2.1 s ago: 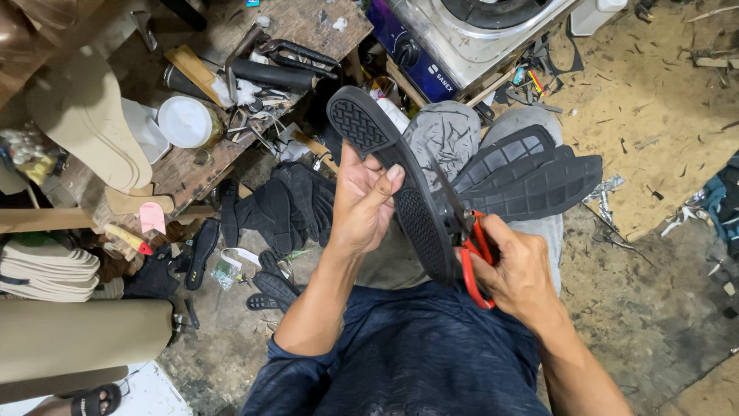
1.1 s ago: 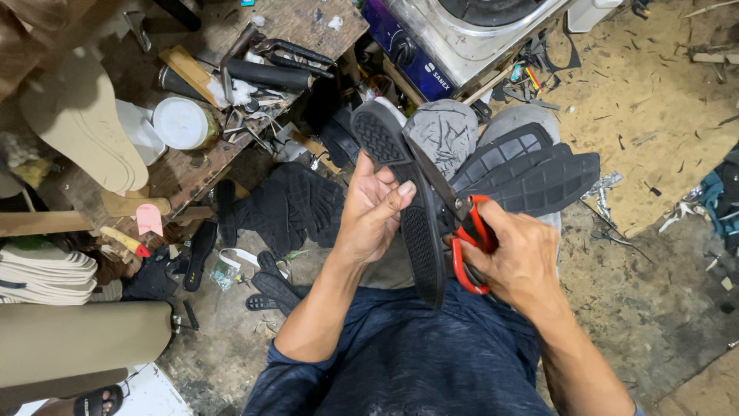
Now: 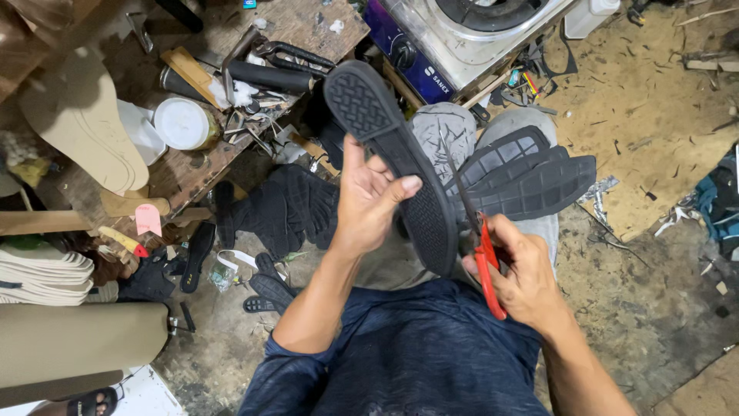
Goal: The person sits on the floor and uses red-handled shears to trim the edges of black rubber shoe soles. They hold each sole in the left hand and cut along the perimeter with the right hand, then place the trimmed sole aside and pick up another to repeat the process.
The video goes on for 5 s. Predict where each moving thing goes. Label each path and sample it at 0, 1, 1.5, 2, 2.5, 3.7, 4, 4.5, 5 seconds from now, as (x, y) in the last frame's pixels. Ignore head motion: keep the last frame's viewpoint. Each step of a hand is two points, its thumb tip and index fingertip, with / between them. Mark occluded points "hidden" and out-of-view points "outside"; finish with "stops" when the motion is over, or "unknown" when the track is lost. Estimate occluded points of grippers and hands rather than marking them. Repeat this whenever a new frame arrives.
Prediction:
red-handled shears: (478, 231) (484, 232) (466, 238) (473, 231) (478, 233) (529, 207) (546, 210) (551, 212) (579, 227)
black rubber sole, rounded toe: (398, 162) (398, 160) (407, 161) (399, 162) (417, 167) (330, 186) hidden hidden hidden
black rubber sole, square toe: (525, 193) (525, 193) (525, 193) (525, 193) (525, 193) (525, 193) (525, 193) (508, 195) (508, 172)
left hand: (417, 180)/(376, 119) (414, 182)/(379, 116) (398, 163)/(412, 114) (416, 172)/(382, 115) (424, 177)/(399, 128) (333, 180)/(323, 164) (332, 150)/(323, 128) (490, 226)/(495, 187) (468, 183)/(476, 155)
right hand: (467, 260)/(484, 244) (458, 257)/(480, 243) (435, 265)/(466, 253) (460, 261)/(481, 232) (453, 260)/(480, 254) (510, 228)/(525, 218) (531, 231)/(538, 223) (531, 232)/(537, 224) (547, 244)/(545, 228)

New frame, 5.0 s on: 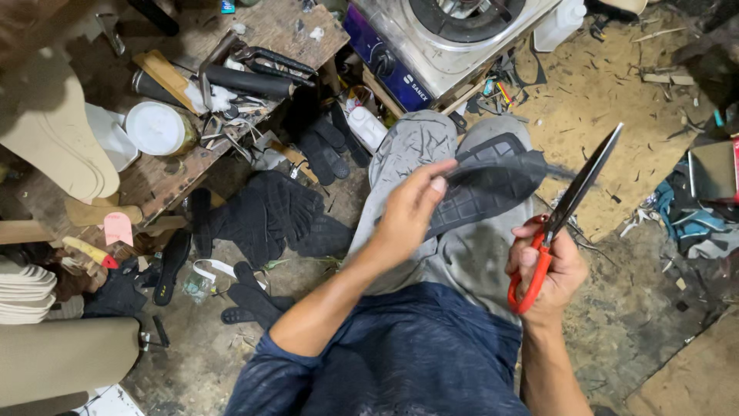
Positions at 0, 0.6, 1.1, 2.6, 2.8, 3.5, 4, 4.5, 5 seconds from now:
red-handled shears: (552, 229) (474, 241) (457, 239) (465, 252) (464, 259) (494, 238) (466, 233) (448, 217) (452, 225)
black rubber sole, square toe: (485, 177) (350, 114) (361, 126) (392, 155) (389, 167) (399, 179) (380, 182) (396, 193) (389, 193)
left hand: (448, 188)/(455, 161) (374, 161)/(361, 126) (393, 180)/(381, 141) (393, 174)/(389, 141) (395, 183)/(378, 140) (390, 176)/(377, 138) (381, 171)/(372, 131) (393, 182)/(377, 141) (389, 183)/(377, 136)
right hand: (523, 246)/(521, 230) (466, 270)/(475, 246) (451, 269)/(470, 252) (452, 254)/(461, 254) (450, 257)/(459, 250) (481, 276)/(470, 248) (448, 251)/(458, 239) (442, 241)/(460, 212) (437, 250)/(462, 231)

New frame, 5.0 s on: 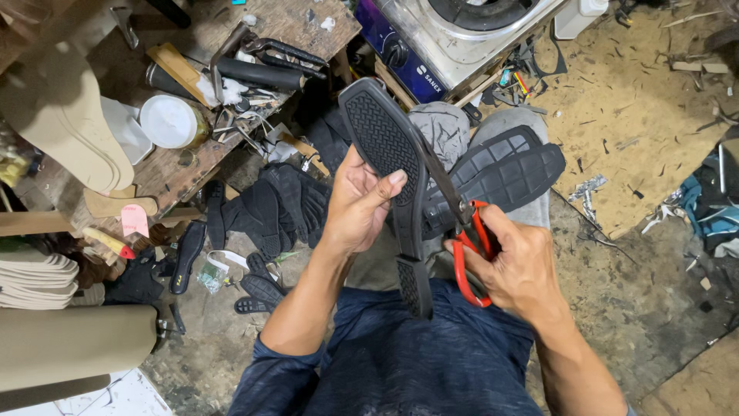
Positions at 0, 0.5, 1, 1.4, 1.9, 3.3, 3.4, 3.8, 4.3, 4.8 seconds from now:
red-handled shears: (464, 220) (465, 219) (470, 219) (467, 224) (454, 211) (472, 213) (472, 214) (461, 211) (482, 217) (481, 226)
black rubber sole, square toe: (400, 187) (403, 190) (406, 190) (398, 188) (407, 193) (396, 206) (396, 200) (394, 202) (369, 205) (365, 215)
left hand: (400, 176)/(388, 129) (405, 182)/(396, 132) (402, 185)/(397, 141) (387, 164)/(382, 134) (391, 173)/(387, 146) (389, 175)/(395, 147) (389, 178)/(394, 148) (390, 185)/(387, 156) (380, 197)/(384, 171) (377, 206)/(388, 180)
right hand: (449, 245)/(474, 226) (449, 244)/(474, 228) (457, 244)/(480, 229) (454, 254)/(473, 232) (435, 238)/(465, 210) (456, 240)/(474, 228) (451, 245)/(475, 227) (439, 247)/(471, 219) (471, 259)/(500, 217) (480, 266)/(513, 233)

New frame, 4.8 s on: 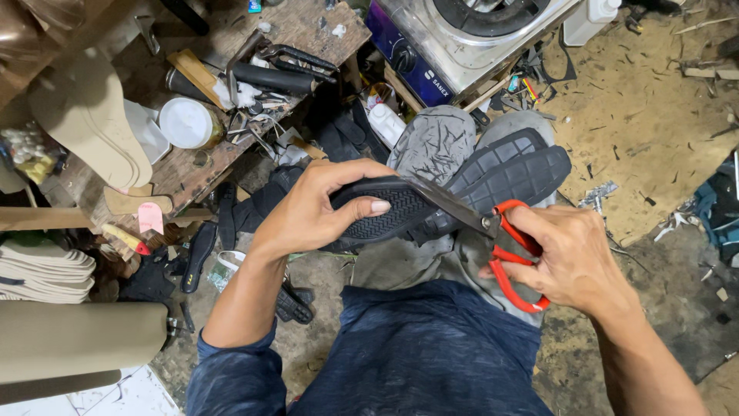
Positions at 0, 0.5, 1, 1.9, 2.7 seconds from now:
red-handled shears: (487, 229) (526, 200) (476, 218) (456, 219) (458, 225)
black rubber sole, square toe: (372, 215) (308, 103) (370, 139) (348, 129) (361, 134)
left hand: (384, 207)/(395, 181) (293, 104)/(264, 89) (382, 155)/(365, 124) (390, 166)/(360, 130) (379, 161)/(375, 130)
right hand: (486, 269)/(520, 236) (504, 224)/(526, 219) (449, 252)/(480, 213) (432, 254)/(471, 226) (439, 261)/(476, 241)

